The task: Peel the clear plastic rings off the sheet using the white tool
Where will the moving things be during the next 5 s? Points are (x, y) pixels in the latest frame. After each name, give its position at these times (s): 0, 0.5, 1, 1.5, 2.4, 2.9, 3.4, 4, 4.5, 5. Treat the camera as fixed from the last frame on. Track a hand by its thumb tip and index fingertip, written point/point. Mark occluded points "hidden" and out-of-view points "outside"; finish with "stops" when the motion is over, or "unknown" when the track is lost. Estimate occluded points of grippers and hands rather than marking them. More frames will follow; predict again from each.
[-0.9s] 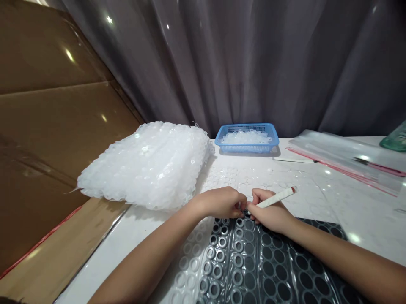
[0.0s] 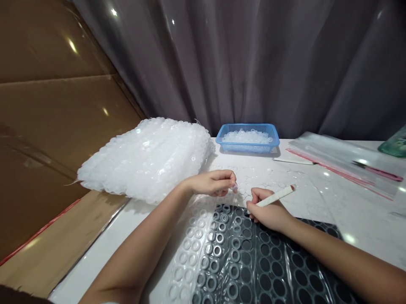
white pen-like tool: (274, 198) (269, 204) (268, 204) (271, 210) (283, 224) (278, 231) (279, 234) (284, 248) (291, 259) (289, 265)
left hand: (236, 186)/(232, 188) (238, 224)/(240, 224) (242, 220)/(237, 225) (237, 230)/(237, 231) (234, 235)/(227, 239) (236, 250)/(239, 247) (228, 227)/(220, 235) (239, 267)/(238, 262) (230, 252)/(219, 258) (236, 276)/(239, 275)
right hand: (249, 206)/(255, 208) (246, 213)/(254, 215) (248, 214)/(254, 215) (248, 222)/(254, 221) (249, 226)/(259, 230) (247, 232)/(257, 237) (250, 235)/(260, 240) (248, 245)/(260, 252) (250, 251)/(264, 260) (249, 261)/(261, 269)

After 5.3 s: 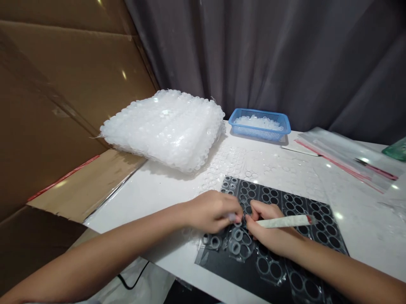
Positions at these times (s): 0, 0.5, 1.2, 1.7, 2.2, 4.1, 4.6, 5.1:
white pen-like tool: (282, 222) (281, 226) (289, 233) (280, 236) (280, 238) hidden hidden hidden
left hand: (236, 216)/(239, 221) (234, 234)/(237, 232) (227, 239)/(232, 242) (230, 258)/(232, 251) (227, 233)/(221, 237) outside outside outside
right hand: (249, 216)/(259, 222) (246, 223)/(257, 229) (246, 228)/(260, 235) (243, 238)/(255, 244) (243, 240)/(256, 245) unknown

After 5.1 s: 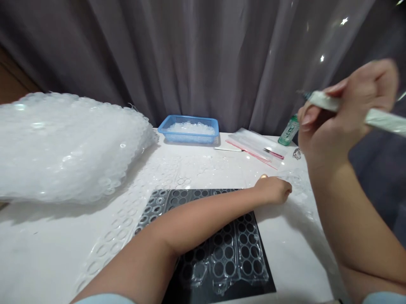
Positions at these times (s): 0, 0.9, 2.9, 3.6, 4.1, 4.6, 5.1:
white pen-like tool: hidden (265, 155) (261, 144) (213, 156) (211, 159) stops
left hand: (287, 193)/(290, 194) (275, 194)/(280, 193) (203, 166)/(204, 166) (191, 162)/(196, 161) (189, 153)/(191, 158) (196, 162)/(195, 164) (193, 160)/(193, 164)

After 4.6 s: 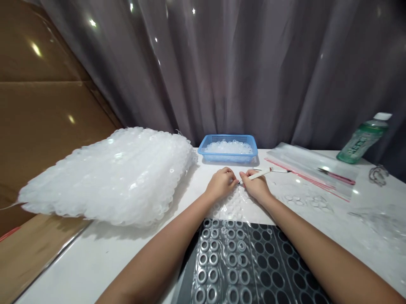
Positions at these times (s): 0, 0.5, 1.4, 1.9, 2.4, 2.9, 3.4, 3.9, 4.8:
white pen-like tool: (256, 175) (254, 177) (263, 186) (263, 176) (259, 179) stops
left hand: (238, 180)/(237, 182) (235, 178)/(235, 182) (227, 161)/(227, 168) (231, 170)/(225, 171) (238, 188)/(237, 190) (222, 164)/(224, 176) (239, 195)/(239, 197) (242, 190)/(239, 193) (241, 194)/(237, 199)
right hand: (241, 172)/(245, 182) (240, 179)/(245, 183) (238, 179)/(244, 185) (245, 177)/(252, 184) (242, 181)/(248, 188) (244, 183)/(249, 188) (245, 187)/(250, 192) stops

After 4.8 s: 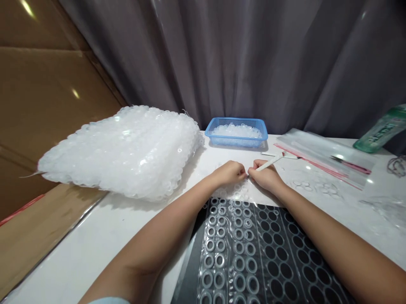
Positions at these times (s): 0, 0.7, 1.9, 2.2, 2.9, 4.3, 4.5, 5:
white pen-like tool: (267, 165) (273, 168) (275, 177) (275, 178) (278, 173) (286, 188) (284, 190) (284, 192)
left hand: (246, 176)/(242, 180) (245, 176)/(247, 175) (247, 175)/(248, 173) (248, 185)/(246, 189) (245, 164)/(236, 171) (250, 195)/(251, 198) (249, 204)/(252, 203) (251, 197)/(247, 200)
right hand: (251, 171)/(255, 174) (253, 173)/(258, 178) (254, 179)/(261, 185) (252, 179)/(260, 187) (257, 182)/(264, 186) (258, 190)/(266, 199) (257, 191)/(265, 199) (258, 194)/(265, 200)

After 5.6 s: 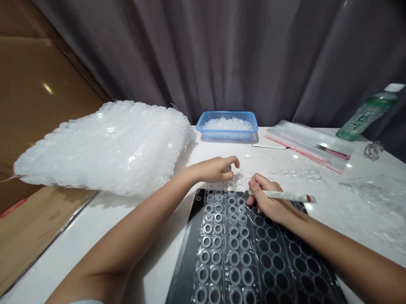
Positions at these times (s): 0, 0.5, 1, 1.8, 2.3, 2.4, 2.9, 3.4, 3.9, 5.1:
white pen-like tool: (284, 196) (287, 201) (281, 201) (285, 214) (284, 223) (284, 220) (288, 245) (293, 245) (288, 182) (272, 188)
left hand: (233, 175)/(239, 172) (240, 187)/(239, 186) (238, 207)/(241, 205) (239, 209)/(242, 205) (240, 208)/(242, 207) (240, 208)/(241, 208) (238, 210)/(242, 213) (238, 211)/(244, 212) (243, 215)/(244, 216) (236, 187)/(224, 187)
right hand: (249, 181)/(253, 193) (250, 184)/(254, 194) (251, 214)/(250, 214) (253, 214)/(252, 217) (249, 217)/(251, 219) (247, 219)/(251, 221) (248, 223)/(254, 227) (249, 223)/(254, 229) (253, 196)/(263, 199) (245, 194)/(252, 195)

